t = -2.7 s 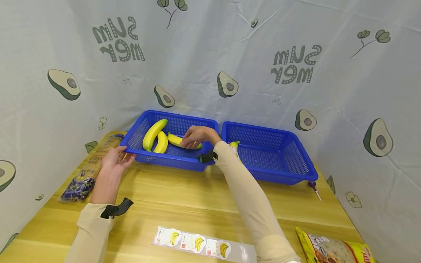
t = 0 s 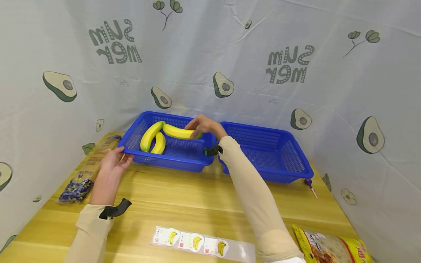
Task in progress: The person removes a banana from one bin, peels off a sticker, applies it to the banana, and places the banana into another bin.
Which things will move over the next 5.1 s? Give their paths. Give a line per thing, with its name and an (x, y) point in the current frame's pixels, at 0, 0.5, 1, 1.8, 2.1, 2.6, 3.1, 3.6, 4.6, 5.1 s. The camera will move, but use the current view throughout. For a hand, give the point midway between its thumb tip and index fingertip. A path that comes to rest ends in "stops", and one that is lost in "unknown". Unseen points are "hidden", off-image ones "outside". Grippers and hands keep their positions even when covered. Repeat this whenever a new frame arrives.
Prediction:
yellow banana: (180, 134) (186, 128) (190, 133) (206, 150) (211, 158) (214, 172) (216, 183) (216, 192) stops
left hand: (123, 147) (124, 148) (122, 148) (121, 148) (122, 148) (131, 147) (160, 160) (185, 183) (216, 235) (214, 247)
right hand: (195, 133) (202, 128) (206, 132) (224, 150) (228, 158) (232, 173) (235, 185) (234, 194) stops

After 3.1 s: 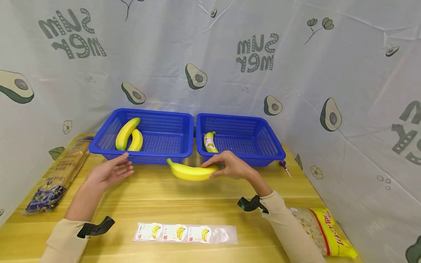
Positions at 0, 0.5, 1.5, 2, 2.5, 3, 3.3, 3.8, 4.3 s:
yellow banana: (193, 174) (194, 183) stops
sticker backing strip: (186, 234) (186, 234) (186, 234) (186, 234) (187, 234) (188, 235) (188, 235) (185, 232) (189, 223)
white banana-print sticker: (199, 234) (199, 234) (199, 234) (199, 234) (199, 234) (200, 236) (200, 237) (198, 232) (201, 223)
left hand: (136, 157) (163, 177) (198, 223) (196, 235) (195, 233) (196, 239) (196, 240) (194, 235) (196, 225)
right hand: (213, 174) (213, 183) (211, 184) (211, 184) (212, 184) (211, 184) (211, 184) (211, 182) (206, 193)

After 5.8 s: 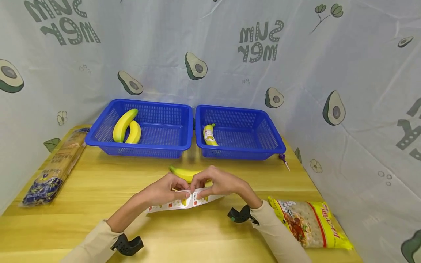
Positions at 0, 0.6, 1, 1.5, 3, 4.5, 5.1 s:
white banana-print sticker: (201, 196) (202, 194) (200, 193) (201, 191) (204, 195) (203, 185) (203, 181)
right hand: (202, 198) (208, 194) (212, 192) (217, 186) (216, 192) (217, 181) (216, 178)

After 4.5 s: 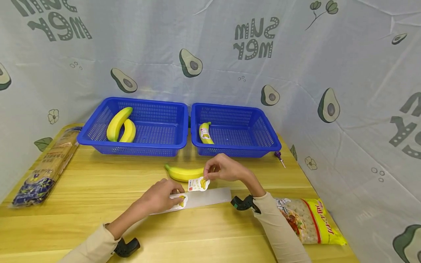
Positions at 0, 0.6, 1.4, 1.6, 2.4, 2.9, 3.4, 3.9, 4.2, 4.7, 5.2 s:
white banana-print sticker: (199, 184) (198, 180) (195, 174) (193, 174) stops
left hand: (191, 203) (191, 204) (195, 176) (195, 174) (195, 177) stops
right hand: (212, 180) (212, 176) (209, 170) (207, 170) (206, 171) (206, 171) (199, 174) (197, 177) (199, 176) (202, 177) (199, 179)

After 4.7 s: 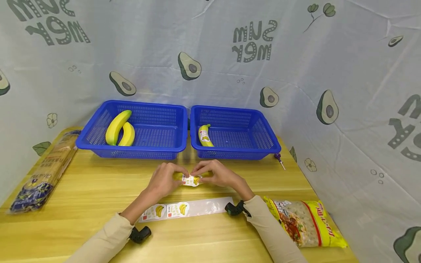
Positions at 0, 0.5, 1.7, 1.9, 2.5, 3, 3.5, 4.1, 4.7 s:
yellow banana: (189, 179) (190, 177) (194, 186) (197, 188) (212, 172) (214, 150) (213, 137) (212, 128) (213, 127)
white banana-print sticker: (191, 180) (191, 179) (195, 187) (196, 189) (211, 172) (212, 149) (210, 134) (210, 124) (211, 123)
left hand: (193, 181) (196, 182) (197, 186) (199, 187) (196, 162) (204, 159) (206, 152) stops
right hand: (201, 180) (199, 182) (200, 182) (202, 183) (217, 166) (222, 144) (221, 129) (221, 121) (223, 122)

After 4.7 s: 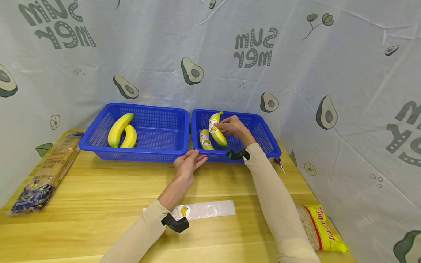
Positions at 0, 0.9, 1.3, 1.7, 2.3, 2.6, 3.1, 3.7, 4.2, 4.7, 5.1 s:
yellow banana: (215, 130) (217, 138) (216, 139) (215, 139) stops
white banana-print sticker: (213, 126) (214, 135) (214, 138) stops
left hand: (205, 152) (205, 151) (205, 151) (205, 152) (205, 152) (205, 152) (208, 155) (198, 166) (165, 160) (129, 155) (98, 151)
right hand: (224, 125) (224, 136) (223, 138) (223, 139) (225, 131) (223, 126) (214, 115) (193, 108) (170, 111) (151, 116) (144, 118)

